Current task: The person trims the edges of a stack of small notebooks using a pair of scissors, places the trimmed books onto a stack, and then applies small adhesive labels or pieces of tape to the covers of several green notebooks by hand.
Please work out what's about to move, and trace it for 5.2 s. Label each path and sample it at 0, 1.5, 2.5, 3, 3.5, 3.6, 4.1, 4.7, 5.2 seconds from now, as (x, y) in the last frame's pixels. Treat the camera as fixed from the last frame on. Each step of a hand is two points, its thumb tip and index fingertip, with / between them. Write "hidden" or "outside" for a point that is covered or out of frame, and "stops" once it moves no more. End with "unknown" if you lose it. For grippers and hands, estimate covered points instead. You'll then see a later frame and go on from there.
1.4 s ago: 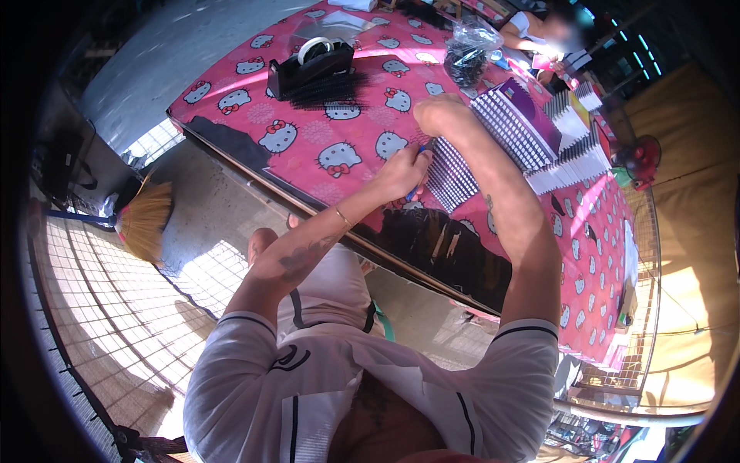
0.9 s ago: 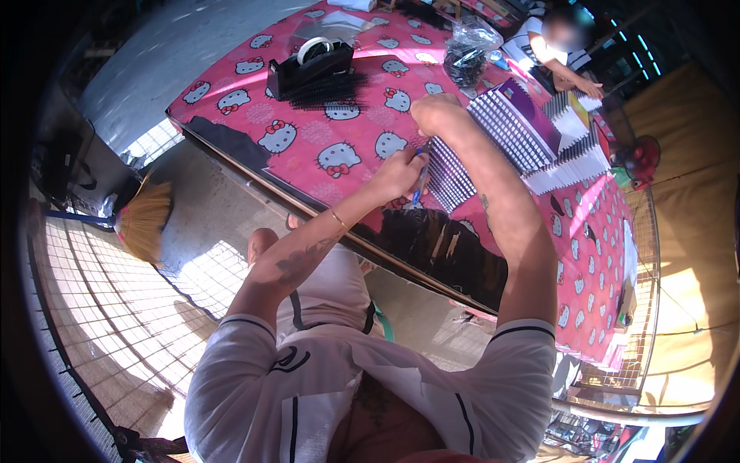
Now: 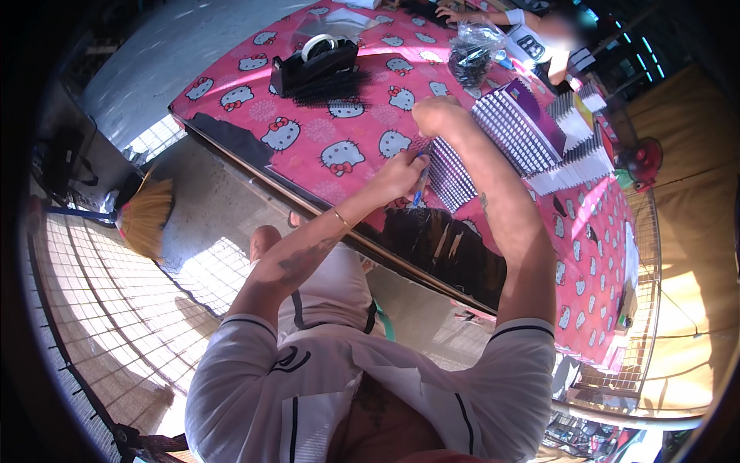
blue-handled cutting pliers: (423, 171) (416, 187) (415, 197) (415, 198) (413, 200) (419, 201) (415, 196) stops
left hand: (425, 157)/(425, 165) (421, 168)/(419, 179) (417, 174)/(418, 187) stops
right hand: (427, 134)/(427, 122) (418, 141)/(417, 135) (418, 143)/(413, 135) (416, 147)/(412, 138) (413, 151)/(409, 142) (413, 152)/(410, 143) (413, 151)/(410, 144) (410, 154)/(408, 147) (408, 155)/(405, 148)

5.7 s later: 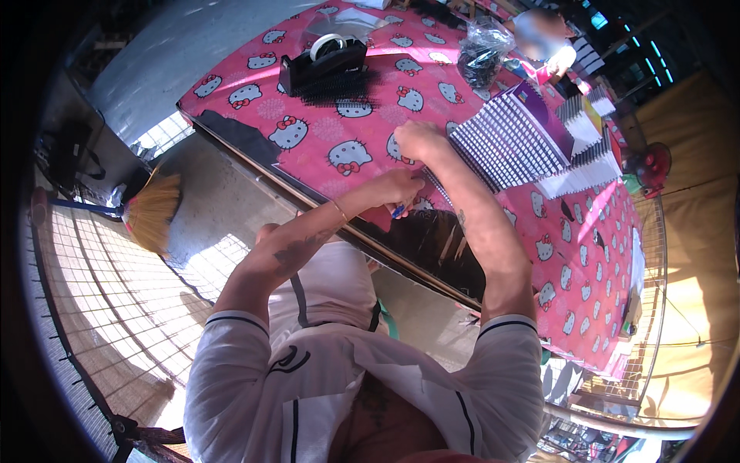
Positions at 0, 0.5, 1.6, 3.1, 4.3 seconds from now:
blue-handled cutting pliers: (402, 207) (340, 153) hidden (480, 132) (468, 141)
handful of black coil offcuts: hidden (391, 158) (445, 54) hidden hidden
left hand: (420, 181)/(413, 188) (381, 131)/(391, 129) (431, 29)/(450, 42) (457, 114)/(471, 123) (450, 122)/(463, 131)
right hand: (402, 149)/(403, 139) (400, 142)/(392, 140) (378, 204)/(386, 189) (517, 109)/(519, 107) (504, 119)/(517, 105)

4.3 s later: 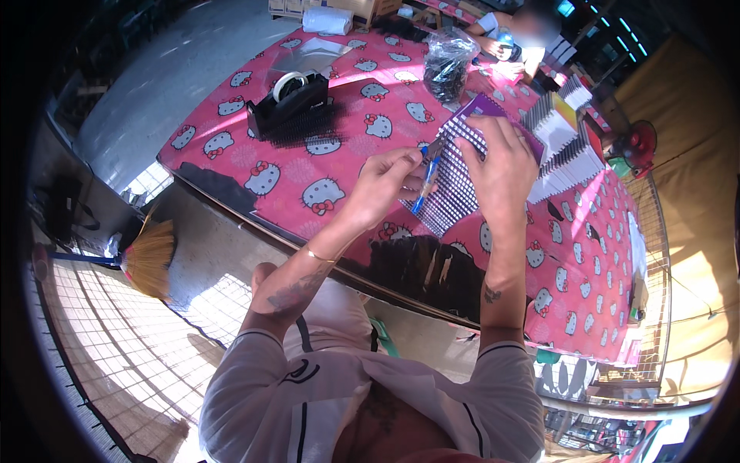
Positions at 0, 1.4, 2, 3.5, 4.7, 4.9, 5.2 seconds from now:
blue-handled cutting pliers: (430, 169) (423, 176) (423, 181) (413, 180) (413, 185) (411, 170) (413, 183)
left hand: (411, 151)/(428, 157) (406, 156)/(423, 166) (404, 167)/(419, 173) (406, 173)/(413, 171) (400, 177)/(412, 179) (404, 178)/(406, 172) (399, 176)/(412, 179)

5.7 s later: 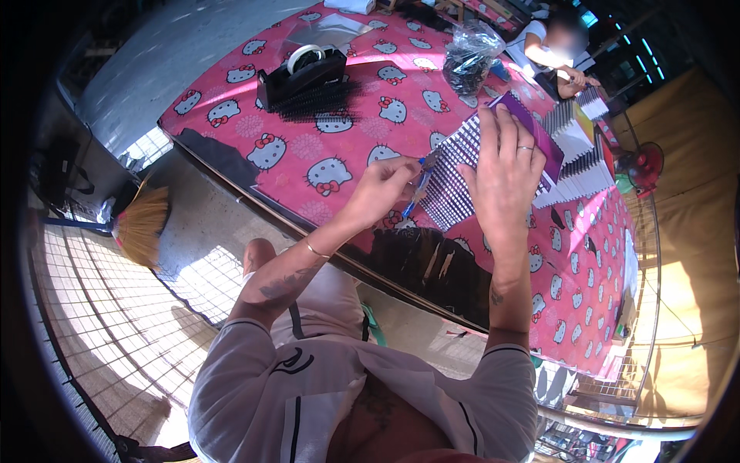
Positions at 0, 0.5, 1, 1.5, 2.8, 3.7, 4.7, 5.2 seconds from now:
blue-handled cutting pliers: (424, 177) (422, 179) (420, 180) (424, 182) (417, 187) (417, 189) (410, 191) (404, 192)
left hand: (414, 164)/(425, 168) (409, 163)/(422, 172) (410, 170)/(418, 177) (409, 166)/(420, 178) (405, 173)/(415, 181) (404, 173)/(416, 179) (400, 177)/(410, 183) (398, 177)/(404, 183)
right hand: (467, 167)/(483, 113) (467, 166)/(485, 110) (470, 166)/(487, 108) (480, 154)/(473, 110) (468, 167)/(472, 109) (462, 189)/(507, 182) (449, 193)/(506, 186) (448, 195)/(505, 188)

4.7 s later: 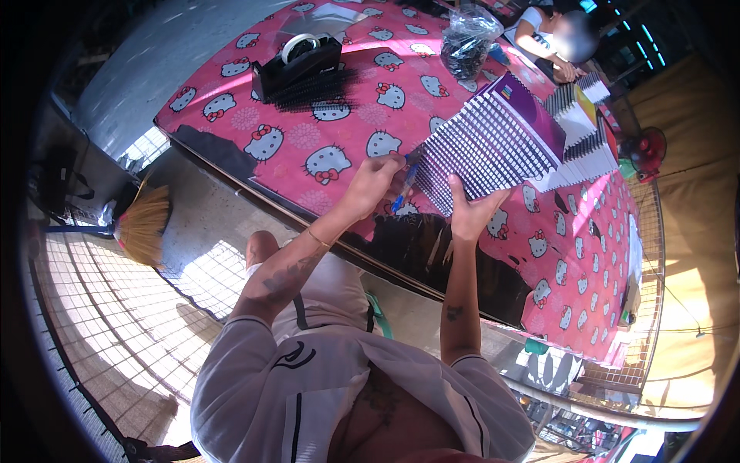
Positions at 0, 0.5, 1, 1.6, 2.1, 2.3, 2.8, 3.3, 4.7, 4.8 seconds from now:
blue-handled cutting pliers: (409, 177) (404, 178) (402, 183) (403, 188) (400, 189) (397, 172) (394, 188) (400, 171) (387, 191) (396, 175)
left hand: (398, 162)/(409, 168) (397, 163)/(403, 169) (395, 166)/(399, 176) (391, 170)/(400, 181) (390, 172)/(398, 181) (391, 174)/(394, 182) (387, 168)/(395, 182) (392, 172)/(387, 171) (390, 172)/(389, 182) (392, 171)/(384, 176)
right hand: (450, 177)/(508, 169) (448, 180)/(506, 171) (447, 181)/(505, 174) (443, 183)/(501, 177) (438, 188)/(502, 180) (438, 189)/(500, 179) (436, 190)/(498, 180) (433, 192)/(497, 181) (429, 196)/(492, 182) (429, 197)/(492, 183)

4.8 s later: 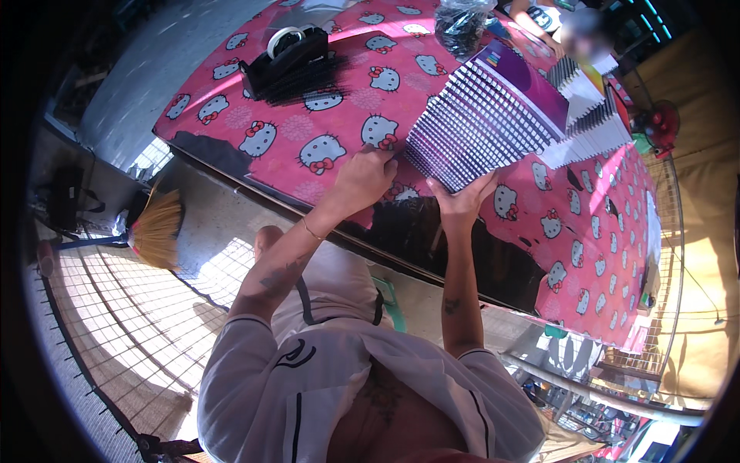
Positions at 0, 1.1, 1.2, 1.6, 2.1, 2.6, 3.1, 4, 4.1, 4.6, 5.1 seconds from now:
blue-handled cutting pliers: (394, 159) (390, 178) (390, 178) (385, 176) (393, 159) (390, 182) (375, 164) (345, 131) stops
stack of purple spiral notebooks: (486, 118) (486, 118) (486, 118) (486, 118) (486, 118) (486, 118) (486, 118) (473, 100) (471, 87) (487, 62) (522, 72)
left hand: (389, 155)/(383, 161) (389, 158)/(392, 171) (390, 160)/(393, 166) (384, 156)/(385, 166) (389, 161)/(385, 159) (383, 157)/(388, 170) (390, 164)/(383, 166) (423, 132)/(427, 141) (425, 115)/(428, 125) (443, 70)/(448, 82) (478, 73)/(482, 86)
right hand: (430, 179)/(498, 161) (433, 182)/(495, 161) (433, 181)/(495, 160) (431, 182)/(494, 159) (431, 182)/(495, 159) (436, 185)/(495, 159) (434, 185)/(495, 158) (477, 163)/(465, 153) (469, 149)/(461, 143) (459, 112)/(464, 113) (480, 120)/(485, 121)

